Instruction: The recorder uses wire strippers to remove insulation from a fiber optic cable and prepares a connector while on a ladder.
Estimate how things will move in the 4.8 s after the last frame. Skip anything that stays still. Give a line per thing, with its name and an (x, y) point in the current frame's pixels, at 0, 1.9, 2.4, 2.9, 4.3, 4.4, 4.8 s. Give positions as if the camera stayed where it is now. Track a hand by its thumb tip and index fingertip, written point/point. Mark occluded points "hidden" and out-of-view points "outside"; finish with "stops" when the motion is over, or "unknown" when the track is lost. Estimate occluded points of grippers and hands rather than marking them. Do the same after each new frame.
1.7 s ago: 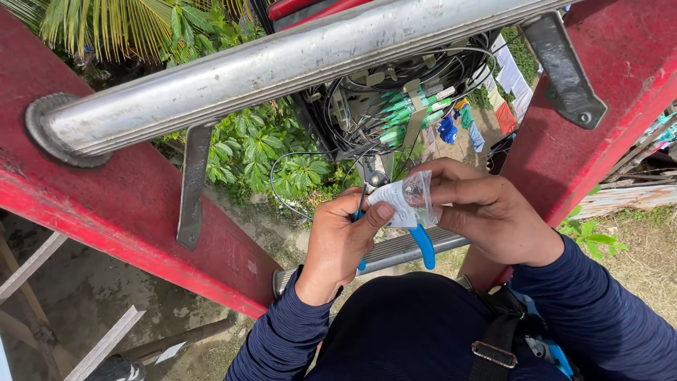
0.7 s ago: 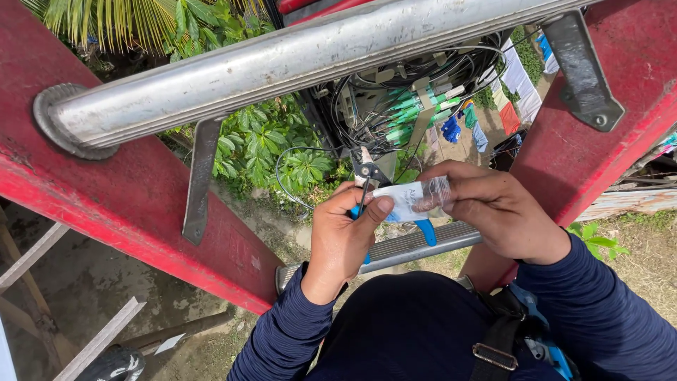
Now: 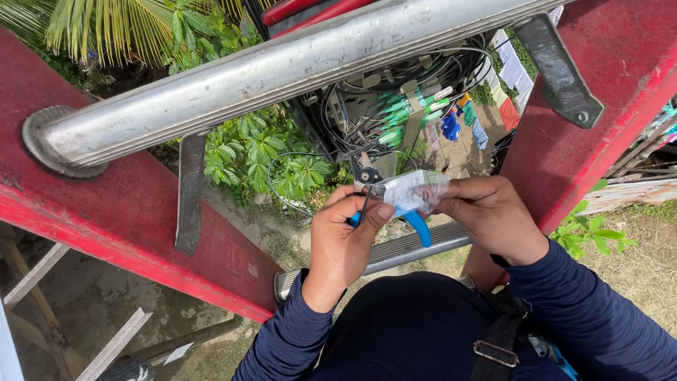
blue-handled wire strippers: (378, 190) (336, 184) (343, 187) (354, 193) (313, 185) (313, 184) (329, 189)
thin black fiber optic cable: (366, 201) (341, 207) (350, 211) (357, 216) (307, 204) (307, 204) (323, 213)
green and white fiber connector: hidden hidden hidden (544, 304) (567, 335) (569, 330) (555, 320)
left hand: (390, 210)/(387, 207) (370, 205)/(341, 195) (375, 208)/(351, 199) (379, 211)/(358, 201) (333, 218)/(308, 219) (332, 219)/(309, 221) (348, 218)/(330, 224)
right hand: (437, 203)/(424, 192) (466, 217)/(458, 215) unknown

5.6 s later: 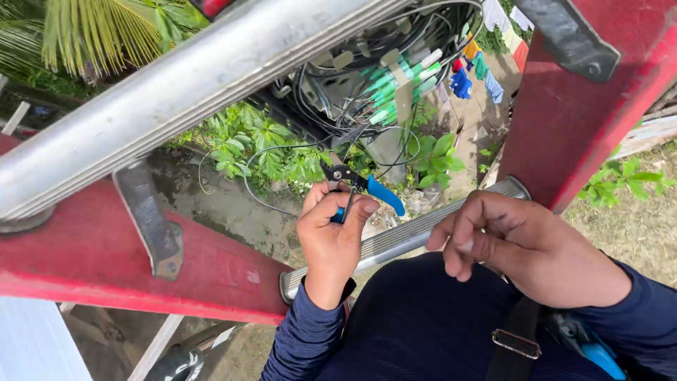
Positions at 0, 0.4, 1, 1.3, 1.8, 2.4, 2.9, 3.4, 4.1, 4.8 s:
blue-handled wire strippers: (357, 184) (354, 190) (376, 179) (401, 151) (396, 151) (386, 179) (391, 169) (359, 165) (369, 156) (360, 166)
thin black fiber optic cable: (348, 205) (339, 213) (321, 213) (267, 234) (381, 242) (291, 218) (310, 210) (346, 209) (361, 238) (359, 211)
small blue connector boot: hidden hidden hidden hidden hidden hidden hidden hidden (334, 205) (348, 216)
left hand: (374, 202)/(365, 199) (366, 210)/(361, 208) (344, 204)/(367, 206) (296, 213)/(309, 199) (386, 222)/(383, 199) (322, 200)/(324, 188) (339, 199)/(351, 185) (355, 213)/(353, 186) (332, 213)/(337, 187) (355, 223)/(355, 209)
right hand: (468, 245)/(464, 250) (420, 180)/(405, 183) (379, 207)/(391, 210) (402, 190)/(389, 183) (402, 174)/(377, 177) (400, 205)/(408, 181) (417, 208)/(396, 189) (349, 231)/(344, 209) (370, 215)/(373, 207) (358, 227)/(359, 210)

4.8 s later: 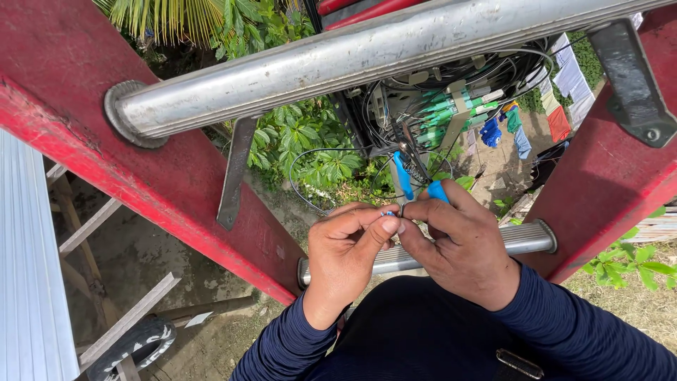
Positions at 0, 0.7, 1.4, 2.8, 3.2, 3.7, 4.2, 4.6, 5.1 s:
blue-handled wire strippers: (416, 170) (399, 178) (433, 154) (402, 176) (402, 175) stops
thin black fiber optic cable: (402, 212) (386, 253) (420, 201) (389, 256) (387, 257) (386, 255) (387, 254) (385, 244) (377, 243)
small blue connector boot: (389, 214) (383, 207) (406, 217) (385, 211) (386, 209) (381, 207) (383, 208) (381, 202) (376, 198)
left hand: (395, 222)/(397, 209) (383, 218)/(388, 210) (403, 226)/(403, 213) (382, 212)/(385, 202) (385, 214)/(387, 202) (382, 215)/(381, 205) (383, 217)/(383, 205) (384, 211)/(383, 199) (375, 203)/(377, 196)
right hand: (397, 226)/(404, 211) (400, 234)/(401, 224) (414, 214)/(423, 210) (399, 229)/(400, 223) (396, 227)/(398, 219) (393, 227)/(397, 218) (394, 228)/(395, 218) (393, 225)/(399, 215) (384, 223)/(390, 209)

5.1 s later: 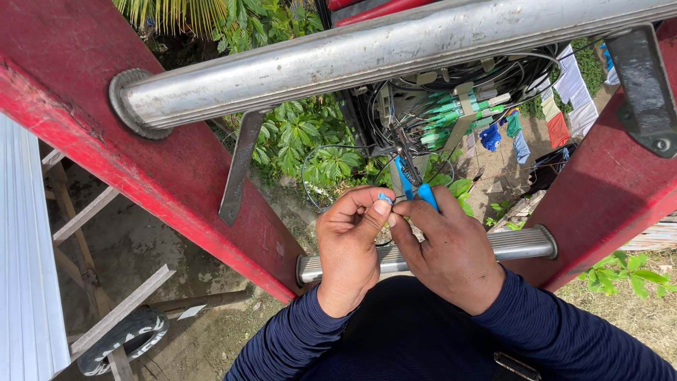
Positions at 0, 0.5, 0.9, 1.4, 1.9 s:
blue-handled wire strippers: (410, 171) (412, 172) (414, 177) (408, 177) (414, 195)
thin black fiber optic cable: (385, 242) (407, 274) (408, 273) (447, 276) (457, 294)
small blue connector boot: (385, 198) (397, 208) (392, 212) (396, 221) (411, 243)
left hand: (384, 202)/(387, 196) (394, 215)/(393, 202) (390, 221)/(388, 208) (398, 226)/(392, 215) (406, 246)/(401, 232)
right hand: (393, 223)/(400, 209) (415, 231)/(416, 218) (405, 226)/(405, 203) (416, 236)/(409, 218) (425, 244)/(416, 243)

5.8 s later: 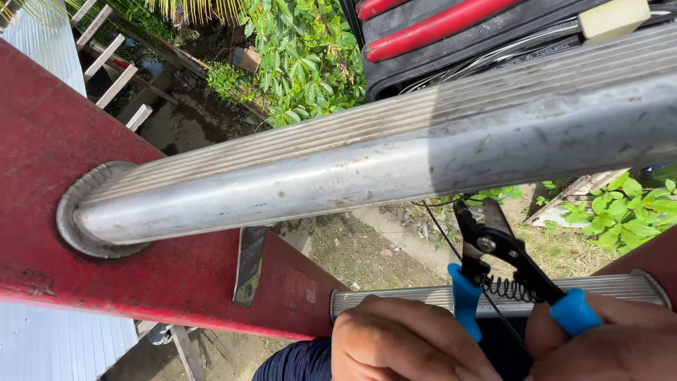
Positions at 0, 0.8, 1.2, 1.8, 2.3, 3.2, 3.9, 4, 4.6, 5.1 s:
blue-handled wire strippers: (508, 275) (513, 283) (588, 325) (504, 314) (377, 242) (385, 245) (376, 238) (392, 246) (450, 267) (438, 260)
thin black fiber optic cable: (489, 300) (462, 366) outside outside (371, 325) (376, 323) (374, 324) (393, 332) (450, 353) (438, 346)
small blue connector boot: hidden (415, 280) (545, 359) (485, 355) hidden hidden (352, 274) (369, 283) (430, 308) (417, 300)
left hand: (453, 380)/(463, 359) (427, 300)/(442, 299) (553, 374)/(544, 368) outside/(482, 367) (362, 277)/(380, 264) (376, 227)/(383, 254) (368, 282)/(381, 265) (379, 292)/(396, 273) (442, 323)/(437, 314) (428, 318)/(427, 309)
right hand: (601, 357)/(592, 341) (523, 346)/(534, 313) outside/(605, 332) outside outside outside outside outside outside outside

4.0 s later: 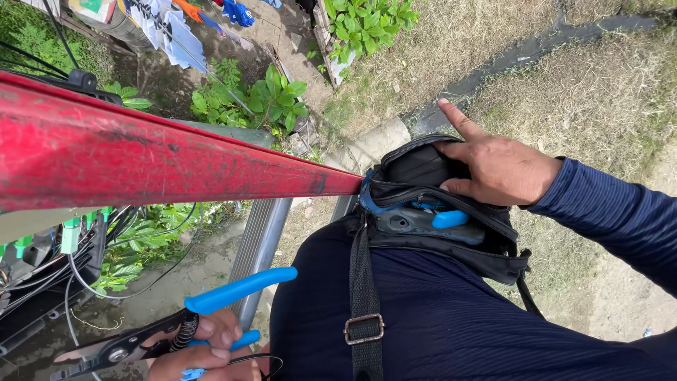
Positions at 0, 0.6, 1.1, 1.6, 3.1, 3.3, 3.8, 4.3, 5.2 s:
blue-handled wire strippers: (172, 330) (170, 325) (170, 322) (203, 305) (172, 287) (181, 281) (179, 285) (190, 285) (192, 283)
thin black fiber optic cable: (264, 356) (259, 353) (260, 351) (274, 345) (263, 327) (267, 320) (270, 324) stops
small blue connector boot: (191, 374) (192, 369) (193, 366) (223, 346) (196, 330) (202, 321) (200, 327) (212, 326) (214, 322)
left hand: (216, 357)/(205, 333) (214, 362)/(217, 351) (222, 357)/(218, 350) (237, 348)/(244, 334) (214, 331)/(220, 319) (219, 321)/(225, 313) (220, 328)/(226, 316) (228, 326)/(234, 314) (230, 319)/(234, 306)
right hand: (440, 191)/(429, 145) (432, 185)/(412, 172) (421, 182)/(420, 166) (419, 195)/(422, 181) (433, 164)/(430, 162) (431, 164)/(428, 168) (436, 171)/(428, 171) (446, 180)/(448, 167) (451, 183)/(443, 170)

